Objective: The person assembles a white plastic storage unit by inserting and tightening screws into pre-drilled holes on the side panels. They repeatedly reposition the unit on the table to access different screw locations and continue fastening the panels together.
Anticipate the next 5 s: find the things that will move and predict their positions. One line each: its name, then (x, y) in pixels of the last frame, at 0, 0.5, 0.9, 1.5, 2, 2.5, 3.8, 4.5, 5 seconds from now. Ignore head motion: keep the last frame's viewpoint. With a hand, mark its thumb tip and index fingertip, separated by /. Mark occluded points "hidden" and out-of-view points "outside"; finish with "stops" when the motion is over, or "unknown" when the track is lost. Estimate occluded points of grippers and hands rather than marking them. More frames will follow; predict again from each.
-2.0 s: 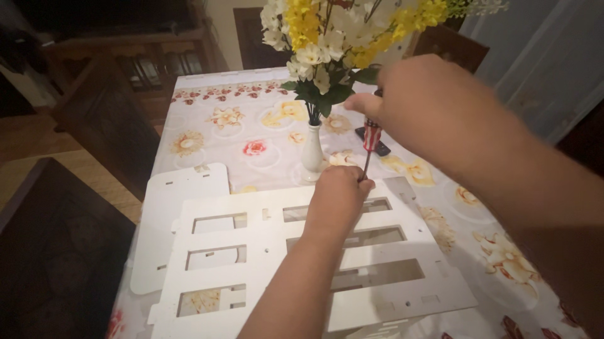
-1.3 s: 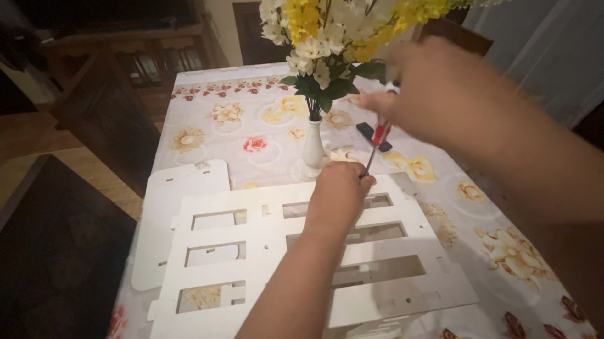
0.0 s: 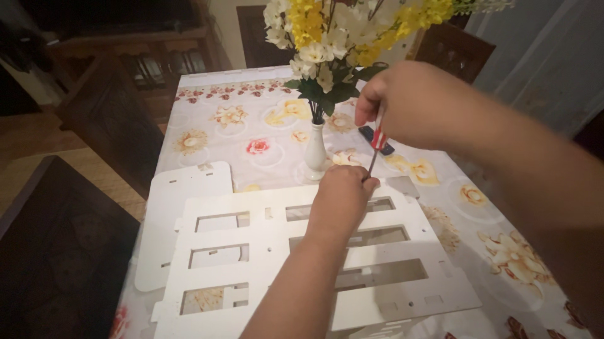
red and white handled screwdriver: (378, 139) (379, 142) (380, 143) (388, 142) (386, 147) (388, 138) outside outside (332, 323)
small metal screw: hidden hidden hidden hidden hidden hidden hidden outside (220, 281)
left hand: (377, 181)/(366, 183) (376, 182)/(366, 185) (375, 183)/(365, 185) (376, 183)/(366, 185) (376, 184)/(367, 185) (370, 178)/(365, 179) outside outside (251, 307)/(237, 287)
right hand: (384, 121)/(360, 119) (378, 113)/(390, 106) (386, 126)/(373, 109) (395, 117)/(374, 118) (386, 121)/(396, 117) (397, 128)/(371, 129) outside outside outside/(326, 327)

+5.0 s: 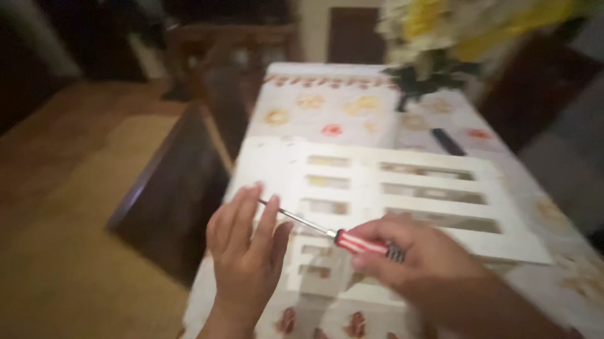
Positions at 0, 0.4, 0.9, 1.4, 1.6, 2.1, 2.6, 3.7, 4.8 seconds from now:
red and white handled screwdriver: (351, 242) (486, 134) (458, 121) (441, 137) (444, 123) (445, 130) stops
small metal screw: (261, 201) (442, 172) (425, 166) hidden hidden hidden hidden (426, 165) (424, 167)
left hand: (283, 226)/(275, 204) (439, 183)/(436, 175) (430, 171)/(427, 167) (425, 173)/(423, 170) (427, 173)/(423, 170) (423, 173)/(424, 169) (428, 171)/(423, 168) (424, 170)/(424, 167) (431, 176)/(423, 172)
right hand: (349, 258)/(345, 248) (491, 111)/(515, 88) (458, 106)/(467, 83) (436, 88)/(455, 92) (437, 88)/(444, 87) (435, 98)/(453, 106) (459, 118)/(449, 122) (444, 101)/(470, 97) (461, 114)/(434, 109)

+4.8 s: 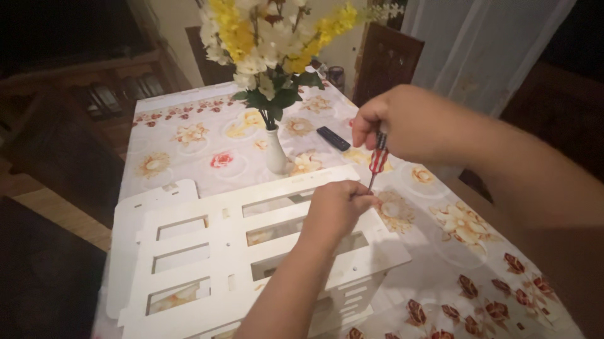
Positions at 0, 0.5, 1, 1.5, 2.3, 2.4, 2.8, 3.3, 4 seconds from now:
right hand: (385, 142)/(360, 139) (398, 135)/(371, 136) (376, 130)/(392, 121) (355, 133)/(368, 103) (361, 131)/(385, 120) (368, 126)/(383, 127) (368, 133)/(352, 107) (397, 133)/(362, 129) (392, 130)/(361, 122)

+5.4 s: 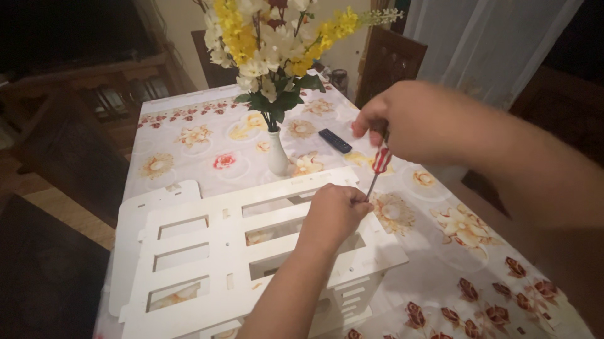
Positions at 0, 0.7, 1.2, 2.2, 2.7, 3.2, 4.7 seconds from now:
right hand: (398, 137)/(368, 133) (399, 141)/(382, 136) (375, 135)/(408, 130) (401, 149)/(376, 143) (363, 146)/(403, 139) (380, 150)/(359, 141) (388, 151)/(366, 144)

